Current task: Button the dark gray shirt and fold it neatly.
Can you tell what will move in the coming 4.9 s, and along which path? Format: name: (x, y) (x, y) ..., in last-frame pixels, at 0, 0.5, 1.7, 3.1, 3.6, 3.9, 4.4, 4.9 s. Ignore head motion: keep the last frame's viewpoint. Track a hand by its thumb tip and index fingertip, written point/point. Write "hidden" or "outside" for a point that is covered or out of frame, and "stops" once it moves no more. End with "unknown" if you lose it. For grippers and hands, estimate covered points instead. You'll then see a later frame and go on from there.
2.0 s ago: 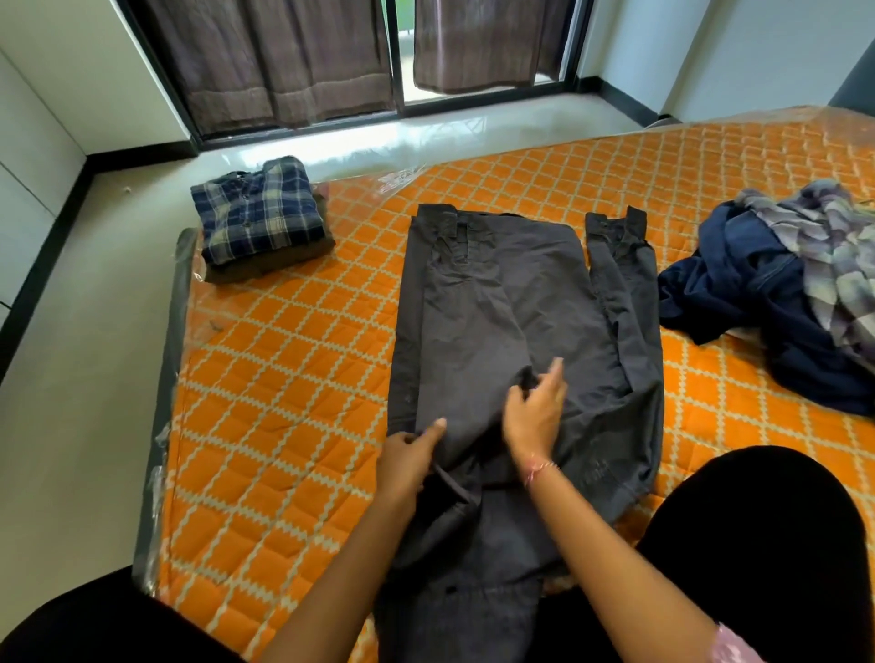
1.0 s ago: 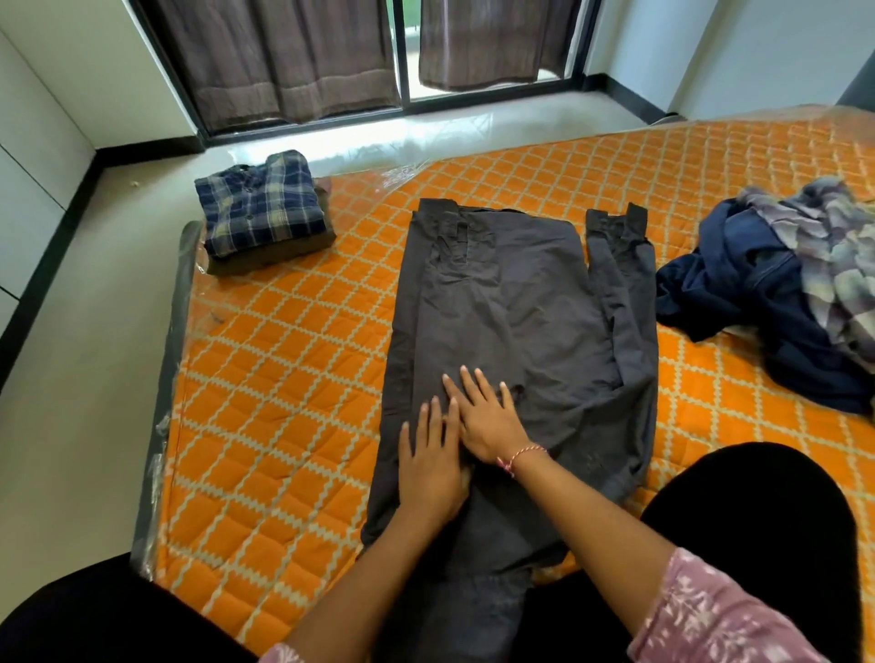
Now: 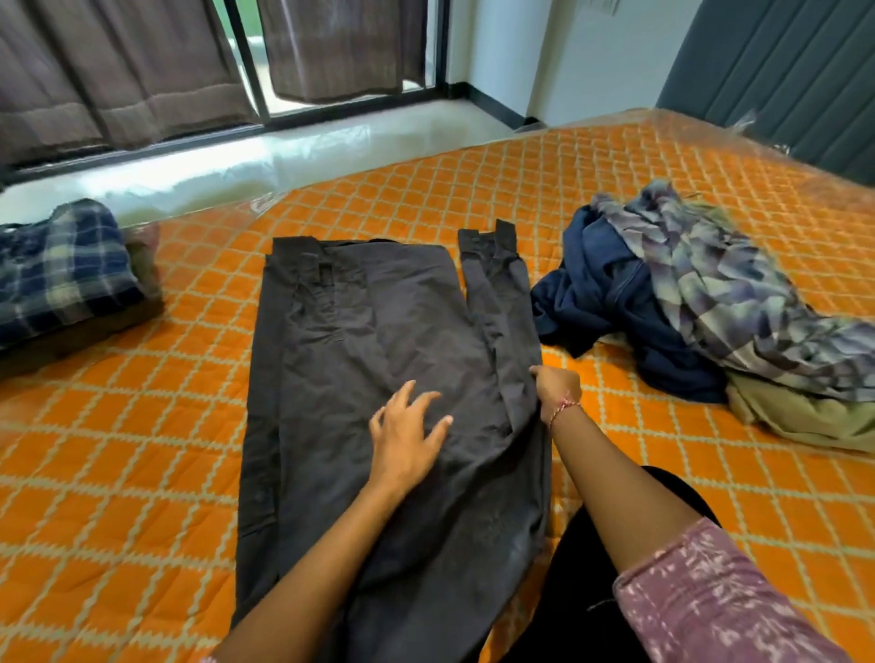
dark gray shirt: (390, 451) (357, 465) (349, 492) (342, 492) (355, 399) (357, 373) (355, 370) (333, 376)
left hand: (446, 418)/(436, 394) (317, 379)/(332, 382) (217, 492)/(247, 482) (305, 422)/(279, 383) (372, 288)/(350, 287) (359, 265)/(366, 273) (363, 251)/(371, 260) (317, 266)/(319, 263)
right hand: (528, 370)/(525, 378) (278, 464)/(286, 468) (347, 528)/(324, 455) (343, 449)/(348, 411) (413, 290)/(433, 272) (398, 261)/(397, 263) (403, 242)/(394, 240) (312, 290)/(330, 265)

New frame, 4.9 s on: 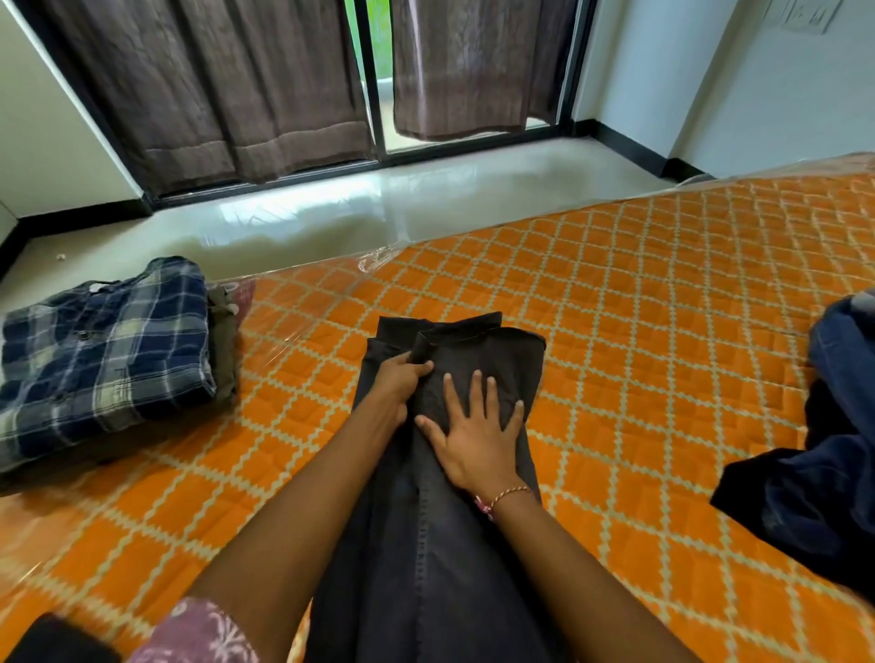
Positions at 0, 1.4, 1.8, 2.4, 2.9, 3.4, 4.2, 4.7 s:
dark gray shirt: (437, 540) outside outside outside outside outside outside outside
left hand: (431, 363)/(434, 354) outside/(60, 619) outside outside outside outside outside outside
right hand: (424, 406)/(450, 364) outside outside outside outside outside outside outside

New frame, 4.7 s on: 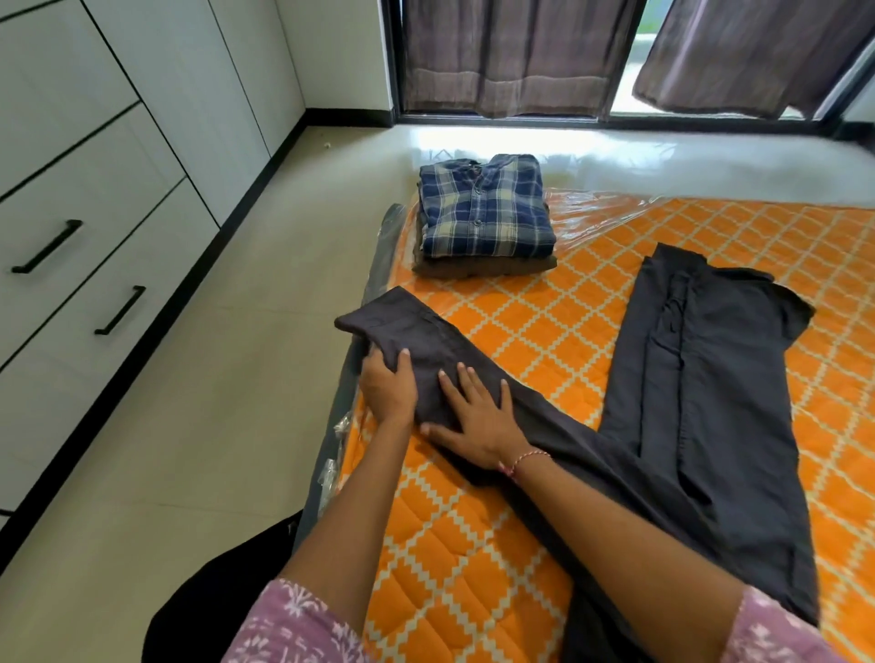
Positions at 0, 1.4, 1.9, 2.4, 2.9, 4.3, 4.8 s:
dark gray shirt: (690, 478) (673, 465) (697, 536) (695, 560) (689, 469) (736, 415) (697, 529)
left hand: (404, 351)/(390, 346) (678, 362)/(657, 386) (644, 427)/(627, 427) (702, 534)/(665, 467) (678, 374)/(634, 341) (684, 309)/(691, 296) (607, 440)/(624, 438)
right hand: (423, 417)/(444, 367) (751, 346)/(753, 351) (728, 577)/(764, 552) (687, 604)/(687, 567) (747, 395)/(788, 390) (832, 360)/(851, 333) (821, 519)/(771, 473)

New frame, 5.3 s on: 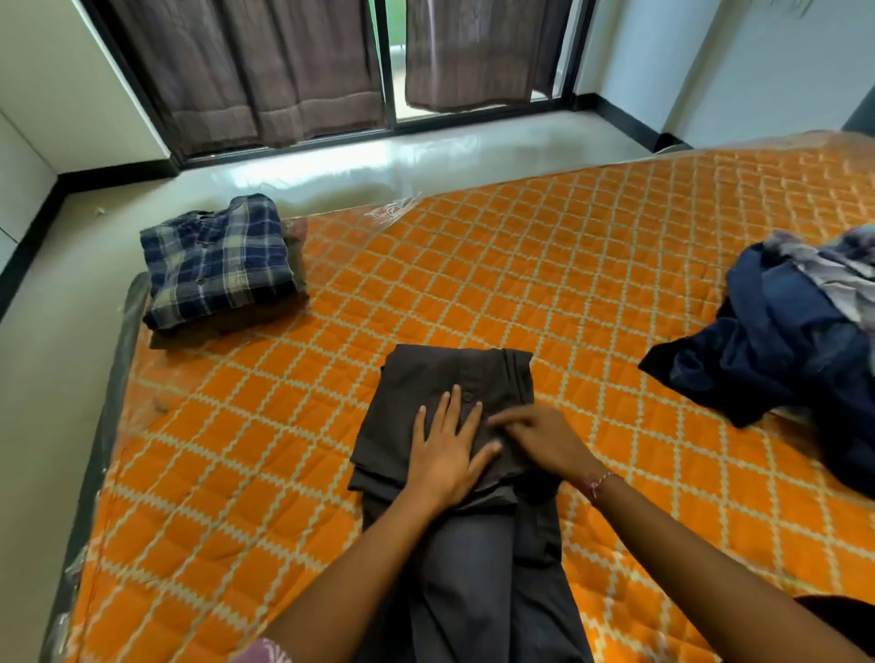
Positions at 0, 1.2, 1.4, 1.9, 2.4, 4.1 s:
dark gray shirt: (465, 499) (476, 474) (478, 477) (465, 485) (465, 522) (480, 401)
left hand: (505, 437)/(480, 393) (507, 374)/(482, 338) (518, 386)/(481, 336) (409, 391)/(379, 401) (380, 439)/(367, 463) (414, 395)/(418, 423)
right hand: (517, 408)/(502, 403) (567, 340)/(560, 365) (535, 343)/(541, 362) (521, 411)/(524, 441) (533, 437)/(545, 460) (548, 414)/(542, 428)

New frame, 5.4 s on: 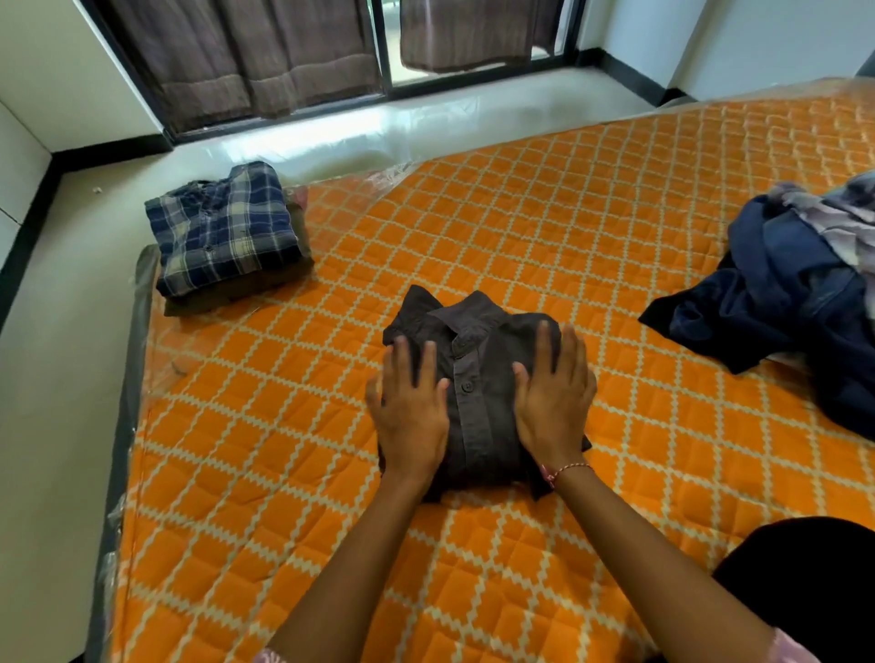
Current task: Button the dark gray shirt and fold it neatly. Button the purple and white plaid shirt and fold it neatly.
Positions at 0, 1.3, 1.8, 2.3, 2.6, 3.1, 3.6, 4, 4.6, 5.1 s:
dark gray shirt: (479, 396) (457, 370) (277, 217) (254, 232) (237, 216) (225, 209) stops
purple and white plaid shirt: (841, 226) (841, 226) (841, 226) (841, 226) (841, 226) (841, 226) (841, 226) outside outside (746, 327)
left hand: (445, 382)/(431, 353) (381, 387)/(377, 359) (165, 202)/(159, 196) (142, 237)/(110, 228) (203, 239)/(163, 207) (459, 275)/(410, 228) (812, 303)/(771, 257) outside (853, 259)/(858, 244) (667, 223)/(588, 215)
right hand: (501, 367)/(522, 333) (494, 362)/(495, 345) (287, 175)/(280, 175) (273, 189)/(297, 189) (291, 224)/(298, 198) (563, 306)/(563, 267) outside outside outside (699, 253)/(700, 256)

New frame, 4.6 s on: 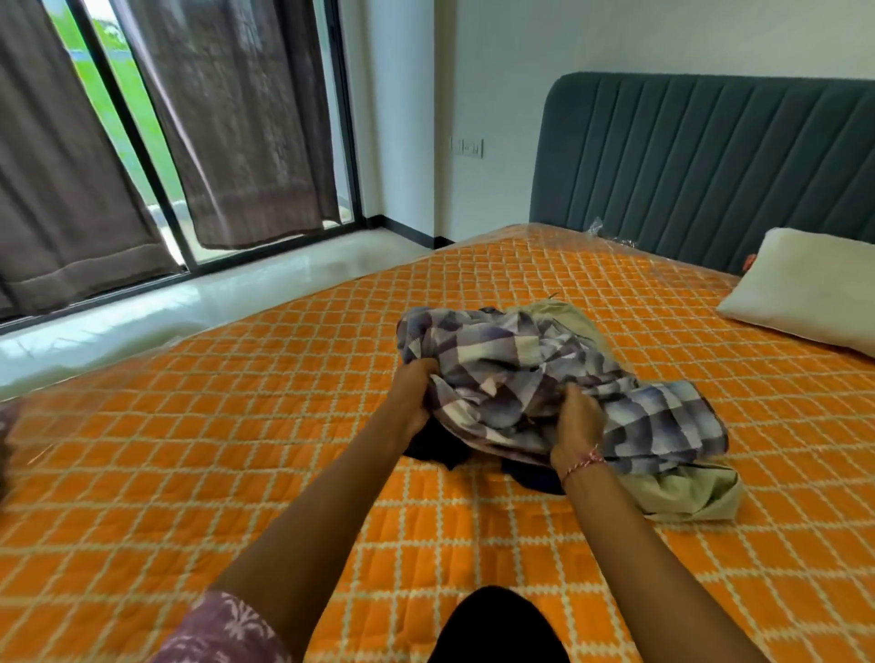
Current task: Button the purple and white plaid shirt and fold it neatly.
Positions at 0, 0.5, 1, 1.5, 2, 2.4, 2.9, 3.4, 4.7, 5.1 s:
purple and white plaid shirt: (526, 383) (261, 466) outside outside outside outside outside outside outside outside
left hand: (435, 374)/(443, 361) (202, 407)/(202, 397) outside outside outside outside outside outside outside outside
right hand: (548, 381)/(534, 388) (300, 405)/(298, 408) outside outside outside (45, 183)/(44, 203) outside outside outside outside

